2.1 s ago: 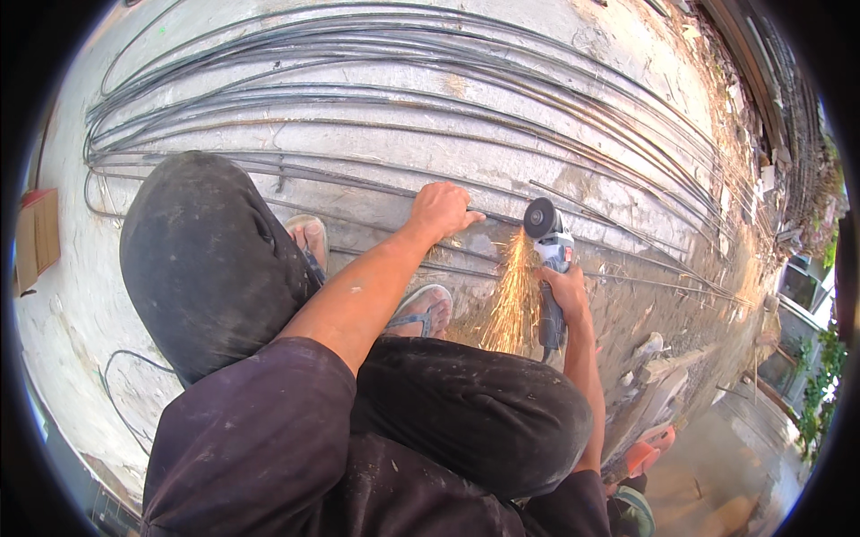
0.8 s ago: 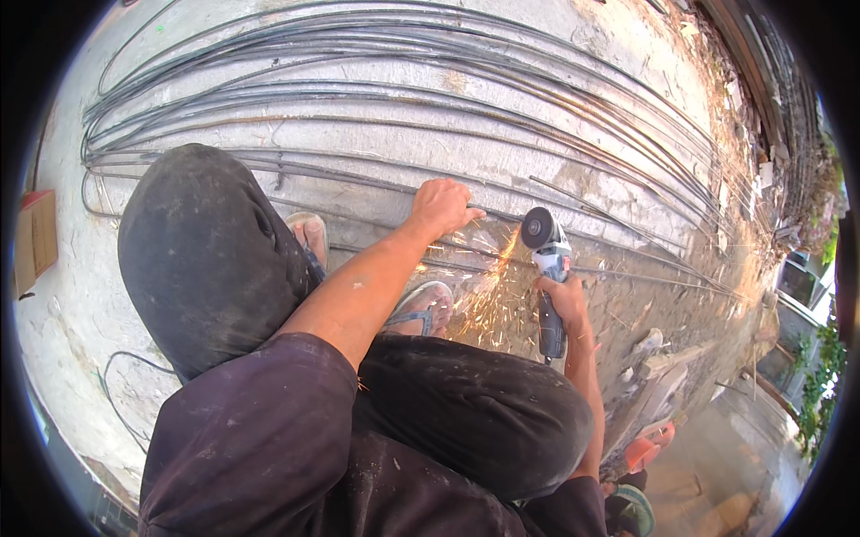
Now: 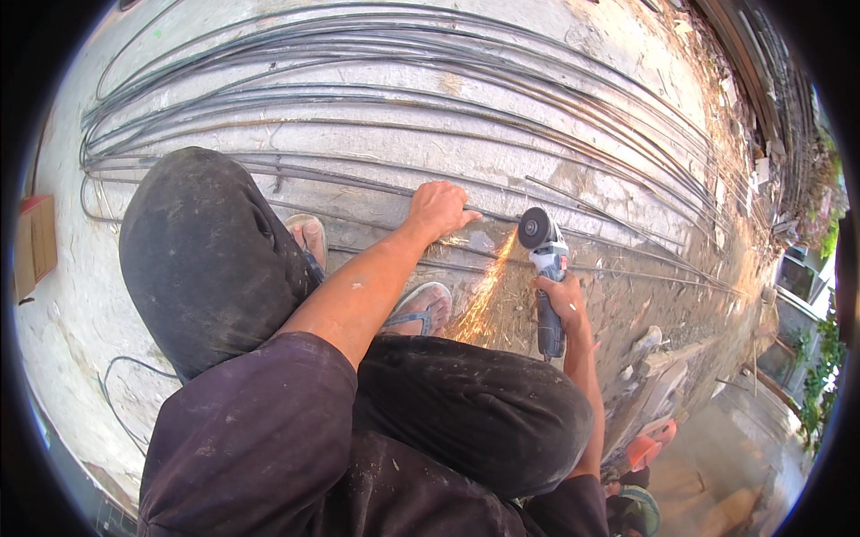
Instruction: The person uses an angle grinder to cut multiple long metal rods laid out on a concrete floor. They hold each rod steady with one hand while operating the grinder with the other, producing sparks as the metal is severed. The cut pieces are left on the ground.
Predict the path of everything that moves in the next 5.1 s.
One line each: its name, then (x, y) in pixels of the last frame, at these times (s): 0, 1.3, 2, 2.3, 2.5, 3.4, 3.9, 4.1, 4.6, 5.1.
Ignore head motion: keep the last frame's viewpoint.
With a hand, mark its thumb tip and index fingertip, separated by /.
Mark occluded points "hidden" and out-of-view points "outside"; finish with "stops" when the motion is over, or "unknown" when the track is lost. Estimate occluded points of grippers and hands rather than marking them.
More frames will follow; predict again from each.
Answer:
angle grinder: (547, 266) (550, 263) (566, 307) (557, 324) (544, 336) (562, 352) (570, 343) (584, 347) (580, 352) (572, 334)
long bent steel rod: hidden hidden hidden hidden (429, 162) (445, 142) (413, 201) (444, 212) (400, 204) (424, 206)
left hand: (480, 218)/(453, 210) (481, 219)/(454, 211) (477, 207)/(451, 200) (445, 179)/(437, 166) (445, 179)/(438, 167) (497, 163)/(460, 156) (471, 207)/(431, 207) (505, 222)/(470, 217) (460, 219)/(454, 201) (453, 210)/(446, 205)
right hand: (537, 281)/(543, 279) (540, 277)/(546, 274) (551, 320)/(551, 318) (544, 330)/(541, 329) (532, 339)/(532, 338) (552, 353)/(545, 351) (563, 346)/(555, 343) (576, 349)/(568, 346) (569, 356)/(559, 350) (564, 333)/(558, 331)

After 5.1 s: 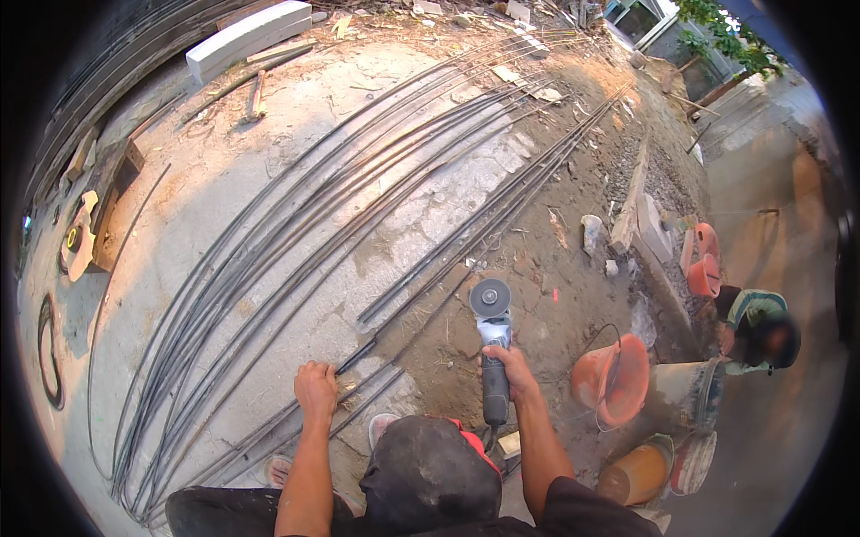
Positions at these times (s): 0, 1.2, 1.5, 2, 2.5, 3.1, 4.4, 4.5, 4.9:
angle grinder: (494, 338) (497, 357) (493, 355) (497, 361) (545, 375) (529, 352) (529, 267) (528, 255) (525, 259)
left hand: (332, 368)/(327, 370) (340, 368)/(333, 374) (340, 366)/(333, 368) (357, 356)/(343, 370) (561, 180)/(520, 136) (250, 312)/(240, 307) (414, 284)/(390, 285) (402, 267)/(381, 270) (344, 278)/(330, 269)
right hand: (484, 347)/(485, 348) (490, 367)/(488, 369) (486, 364)/(484, 368) (490, 369)/(489, 369) (536, 382)/(533, 384) (520, 363)/(517, 362) (522, 277)/(520, 280) (521, 267)/(520, 271) (518, 270)/(518, 273)

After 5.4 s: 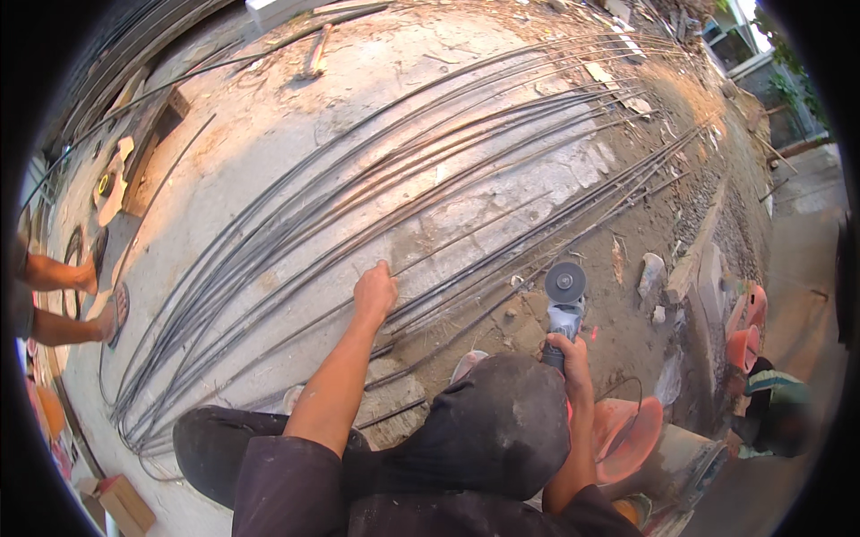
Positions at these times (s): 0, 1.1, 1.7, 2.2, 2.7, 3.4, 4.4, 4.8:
angle grinder: (563, 322) (506, 272) (494, 267) (491, 255) (497, 253) (500, 244) (495, 252) (497, 252)
long bent steel rod: (363, 295) (366, 303) (371, 306) (379, 299) (382, 295) stops
left hand: (395, 280)/(384, 273) (404, 278)/(393, 281) (409, 276)/(397, 284) (409, 275)/(401, 280) (412, 273)/(405, 279) (419, 272)/(411, 276) (411, 273)/(404, 279) (411, 273)/(404, 279)
right hand: (552, 336)/(551, 338) (500, 290)/(505, 280) (491, 284)/(501, 271) (488, 275)/(496, 262) (496, 273)/(499, 266) (505, 259)/(508, 255) (496, 271)/(501, 264) (495, 274)/(498, 268)

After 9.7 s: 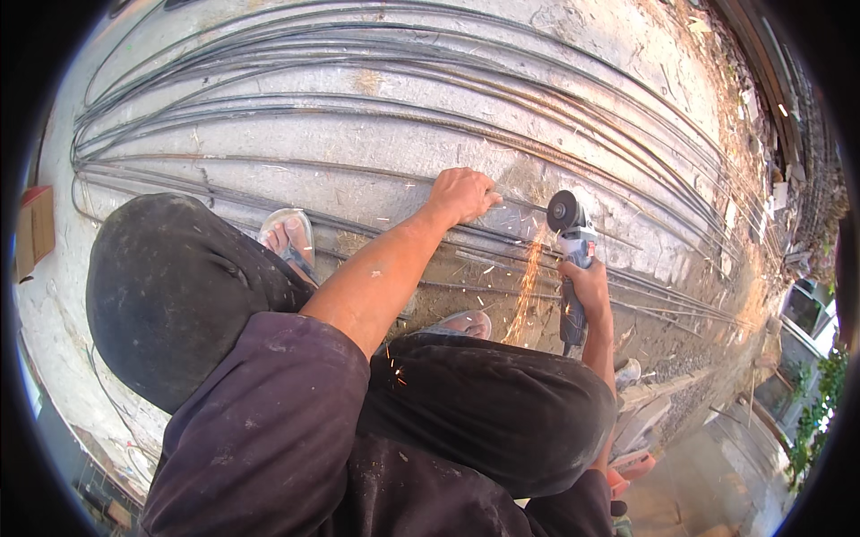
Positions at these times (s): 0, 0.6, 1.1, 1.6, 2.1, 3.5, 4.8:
angle grinder: (576, 250) (577, 254) (577, 272) (586, 302) (581, 269) (582, 219) (589, 219)
long bent steel rod: (435, 181) (435, 180) (434, 181) (416, 159) stops
long bent steel rod: hidden hidden (447, 130) (463, 132) (461, 151) (464, 154) (471, 156)
left hand: (501, 200)/(485, 196) (500, 199)/(487, 193) (502, 198)/(483, 195) (490, 143)/(488, 132) (494, 163)/(477, 155) (503, 164)/(482, 164) (510, 166)/(493, 164)
right hand: (565, 265)/(570, 266) (565, 268)/(569, 267) (568, 285)/(568, 286) (572, 314)/(570, 315) (565, 281)/(569, 278) (570, 234)/(574, 234) (576, 237)/(579, 236)

